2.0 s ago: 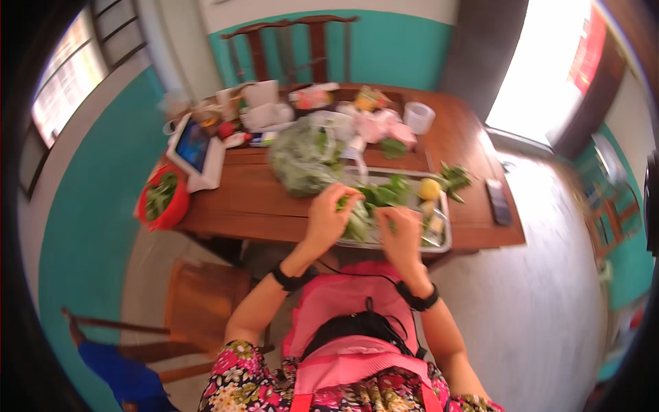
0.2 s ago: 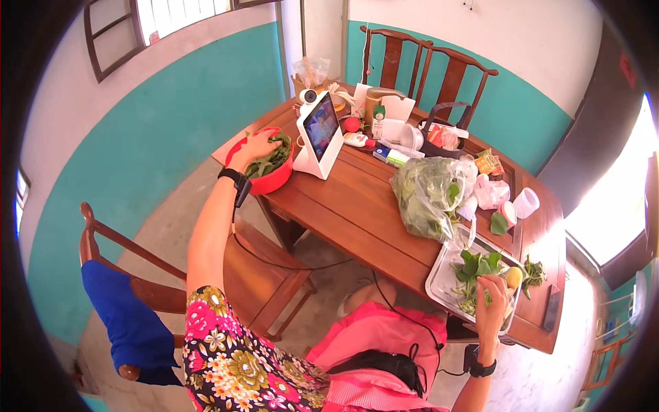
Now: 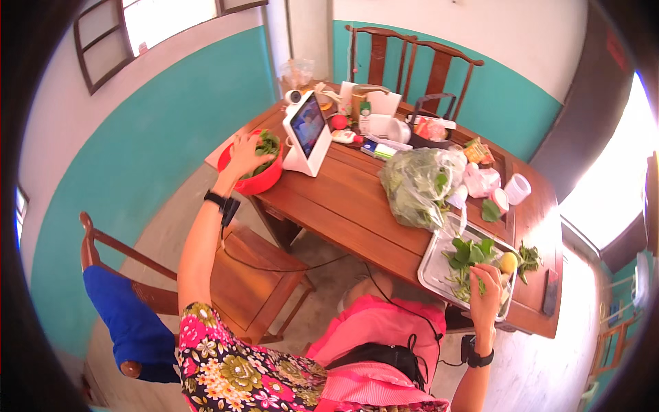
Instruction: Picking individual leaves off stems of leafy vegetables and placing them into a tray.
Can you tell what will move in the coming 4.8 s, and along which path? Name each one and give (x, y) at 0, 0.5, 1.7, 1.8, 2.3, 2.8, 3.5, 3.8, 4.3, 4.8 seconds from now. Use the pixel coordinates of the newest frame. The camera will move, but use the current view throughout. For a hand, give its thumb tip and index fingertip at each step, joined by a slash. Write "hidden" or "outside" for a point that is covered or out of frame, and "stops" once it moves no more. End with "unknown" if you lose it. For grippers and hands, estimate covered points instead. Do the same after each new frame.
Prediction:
red plastic basket of greens: (252, 162) (248, 175) (374, 208) stops
single broad green leaf: (490, 210) (490, 210) (490, 210) (490, 210) (490, 210) (490, 210) (475, 202) hidden hidden hidden
left hand: (269, 160)/(260, 143) (254, 192)/(249, 185) (429, 243)/(430, 222) (437, 234)/(438, 217) (421, 178)/(411, 164) (450, 180)/(448, 176) (416, 195)/(418, 177) (422, 180)/(425, 164) (424, 177)/(434, 161) (391, 248)/(414, 216)
right hand: (474, 277)/(474, 270) (479, 296)/(481, 290) (498, 280)/(500, 273) (493, 276)/(495, 266) (496, 286)/(498, 275) (489, 240)/(492, 230) (475, 216)/(476, 212) (465, 228)/(466, 226) (401, 208)/(401, 179) (436, 176)/(438, 169)

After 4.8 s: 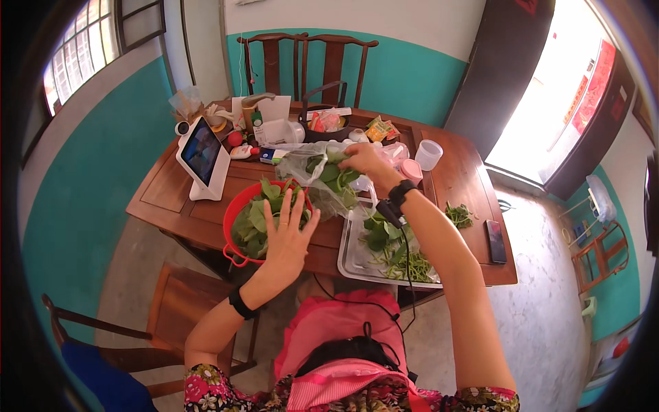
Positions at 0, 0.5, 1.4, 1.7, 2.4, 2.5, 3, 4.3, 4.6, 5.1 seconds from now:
bunch of leafy stems: (338, 171) (388, 167) (379, 208) (380, 210) (396, 212) stops
handful of picked leaves and stems: hidden hidden hidden hidden (395, 246) (392, 244) (383, 251) (380, 262) stops
left hand: (307, 249)/(318, 212) (301, 220)/(308, 194) (360, 219)/(358, 213) (372, 232)/(370, 218) (395, 244)/(404, 226) (389, 249)/(397, 232) (383, 253)/(382, 245) (377, 262)/(379, 259) (376, 263)/(383, 256) (376, 267)/(379, 263)
right hand: (338, 166)/(340, 159) (396, 168)/(393, 161) (410, 212)/(407, 205) (414, 228)/(414, 223) (403, 243)/(404, 237) (404, 245)/(404, 238) (402, 250)/(403, 244) (381, 267)/(381, 264) (383, 262)/(383, 261) (396, 254)/(396, 251)

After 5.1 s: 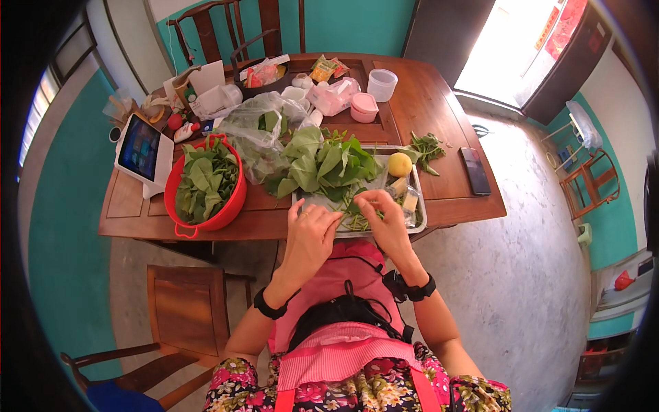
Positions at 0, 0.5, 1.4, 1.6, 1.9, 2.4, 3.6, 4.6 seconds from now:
handful of picked leaves and stems: (345, 212) (331, 228) (314, 223) (322, 216) (310, 202) (305, 213) (311, 205) (318, 222)
left hand: (337, 222)/(339, 217) (335, 221)/(335, 215) (331, 223)/(318, 220) (338, 210)/(333, 190) (325, 201)/(323, 193) (313, 210)/(310, 203) (323, 204)/(323, 194) (323, 213)/(323, 208)
right hand: (358, 202)/(358, 199) (349, 213)/(348, 211) (369, 195)/(365, 186) (358, 197)/(356, 190) (357, 199)/(353, 190) (331, 203)/(329, 200) (350, 196)/(341, 189) (359, 185)/(361, 177)

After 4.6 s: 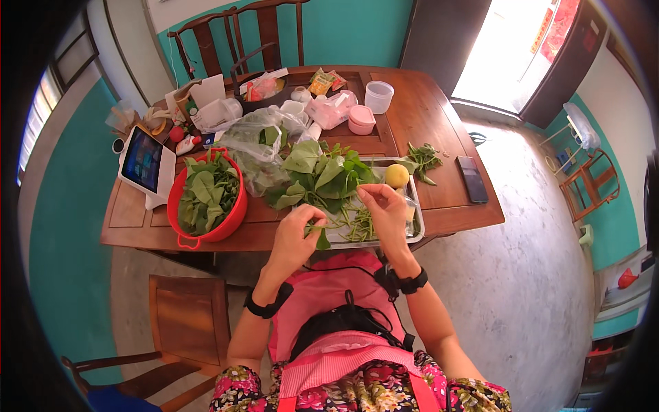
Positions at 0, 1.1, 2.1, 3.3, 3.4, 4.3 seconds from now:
handful of picked leaves and stems: (317, 233) (312, 219) (321, 231) (322, 234) (322, 232) (297, 219)
left hand: (322, 224)/(322, 219) (319, 198)/(314, 192) (327, 210)/(329, 214) (330, 217)/(328, 218) (329, 219)/(328, 220) (309, 214)/(300, 213)
right hand: (357, 196)/(359, 188) (351, 232)/(339, 222) (338, 215)/(340, 212) (339, 216)/(338, 211) (340, 214)/(340, 209) (338, 209)/(332, 203)

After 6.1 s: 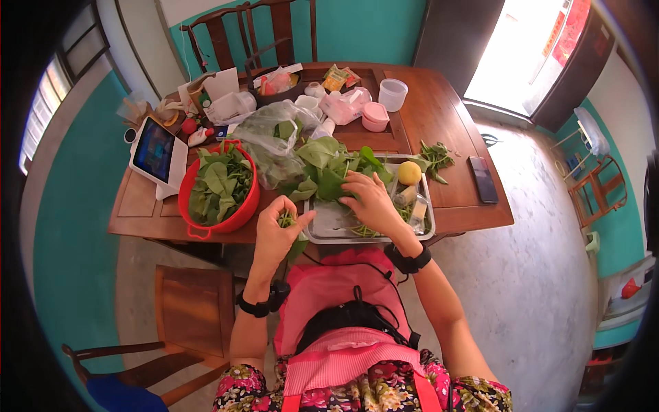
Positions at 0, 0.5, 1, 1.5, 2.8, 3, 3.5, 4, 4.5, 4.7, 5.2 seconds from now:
handful of picked leaves and stems: (291, 229) (313, 239) (323, 237) (319, 238) (304, 229) (317, 219) (336, 216) (328, 229) (287, 240) (263, 232) (283, 238)
leafy sprig: (332, 185) (328, 203) (344, 242) (341, 237) (351, 207) (345, 197) (353, 202) (344, 208) hidden hidden hidden
left hand: (307, 213)/(293, 216) (323, 204)/(336, 203) (342, 222)/(345, 221) (335, 219)/(340, 223) (322, 224)/(316, 220) (332, 209)/(328, 204) (344, 206)/(342, 197) (337, 204)/(341, 205) (292, 222)/(291, 224) (255, 211)/(255, 220) (301, 221)/(291, 218)
right hand: (347, 200)/(346, 187) (357, 222)/(344, 212) (354, 207)/(352, 196) (352, 227)/(355, 225) (345, 189)/(348, 187) (356, 183)/(359, 176) (360, 188)/(357, 193) (351, 213)/(350, 211) (374, 204)/(374, 198) (348, 217)/(338, 210) (337, 207)/(331, 200)

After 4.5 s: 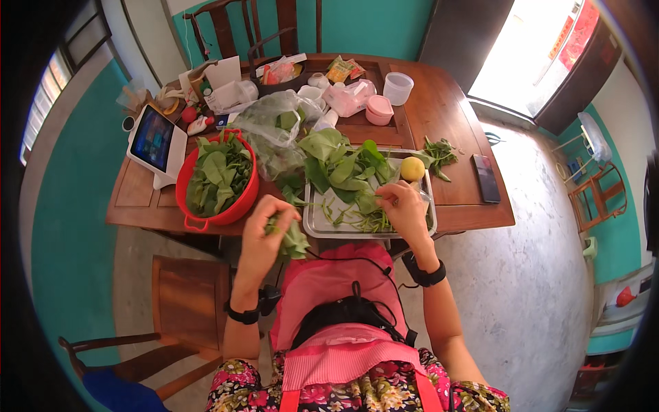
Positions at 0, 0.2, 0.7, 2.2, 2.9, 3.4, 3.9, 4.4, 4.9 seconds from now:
handful of picked leaves and stems: (287, 235) (262, 226) (282, 232) (302, 212) (322, 214) (325, 209) (337, 212) stops
branched leafy sprig: hidden hidden hidden (342, 177) (353, 178) (345, 186) (350, 190) (356, 190) (358, 181)
left hand: (293, 216)/(292, 219) (254, 204)/(254, 214) (302, 215)/(292, 211) (294, 191)/(296, 196) (335, 189)/(335, 184) (334, 179)/(336, 175) (345, 198)/(343, 187) (347, 195)/(348, 189) (347, 192)/(346, 187)
right hand: (377, 199)/(377, 194) (350, 212)/(340, 205) (339, 202)/(333, 194) (352, 194)/(351, 186) (371, 186)/(366, 173) (358, 215)/(345, 206) (361, 187)/(351, 179) (366, 194)/(362, 189) (359, 196)/(361, 190)

